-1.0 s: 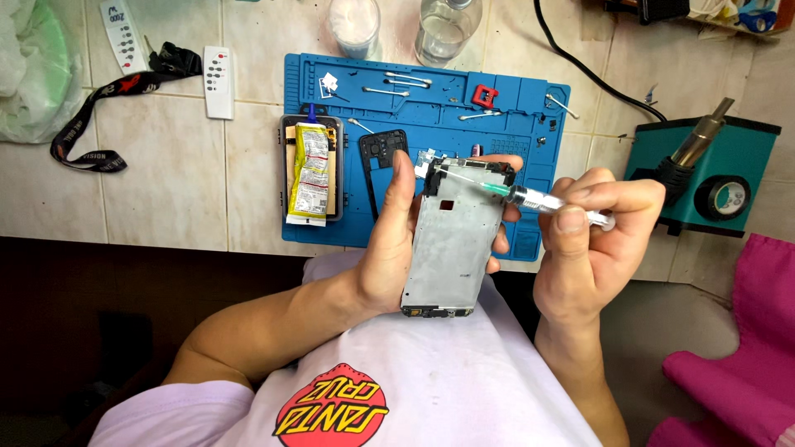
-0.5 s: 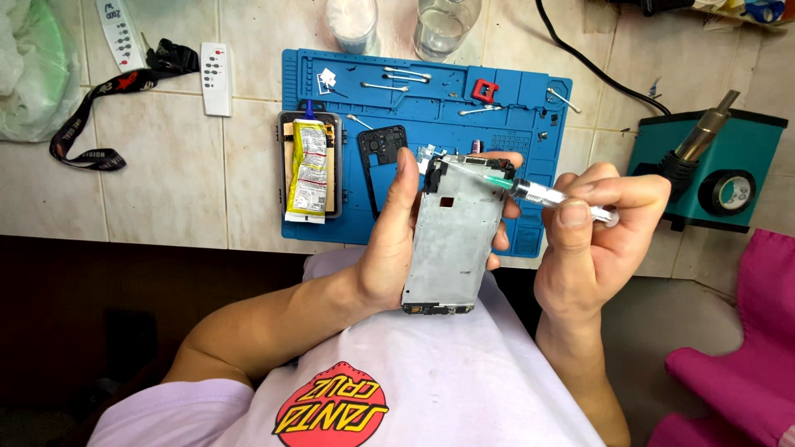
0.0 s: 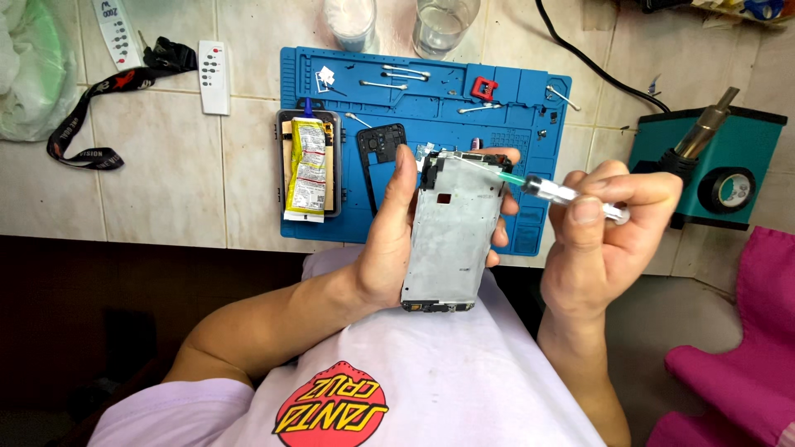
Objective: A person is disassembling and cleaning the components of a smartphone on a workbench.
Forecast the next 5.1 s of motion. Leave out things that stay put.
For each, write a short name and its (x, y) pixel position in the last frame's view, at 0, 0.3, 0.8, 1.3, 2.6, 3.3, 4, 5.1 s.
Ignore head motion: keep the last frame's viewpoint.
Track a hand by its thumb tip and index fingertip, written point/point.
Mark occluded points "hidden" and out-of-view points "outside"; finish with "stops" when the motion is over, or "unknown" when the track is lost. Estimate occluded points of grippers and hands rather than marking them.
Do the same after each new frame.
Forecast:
smartphone frame with silver metal plate: (452, 232) (452, 232) (452, 229) (455, 229) (427, 176) (412, 155) (413, 148) (411, 144)
syringe with green needle hub: (562, 195) (564, 195) (572, 194) (587, 201) (593, 230) (565, 239) (567, 243) (528, 242)
left hand: (399, 149)/(514, 155) (409, 150)/(513, 157) (412, 148)/(513, 156) (410, 147)/(514, 154) (365, 95)/(469, 88) (336, 75)/(465, 106) (338, 73)/(464, 98) (333, 72)/(459, 90)
right hand: (588, 200)/(604, 199) (593, 200)/(606, 200) (598, 197)/(615, 198) (615, 201)/(631, 209) (625, 229)/(643, 232) (575, 227)/(615, 234) (576, 233)/(617, 235) (533, 230)/(573, 237)

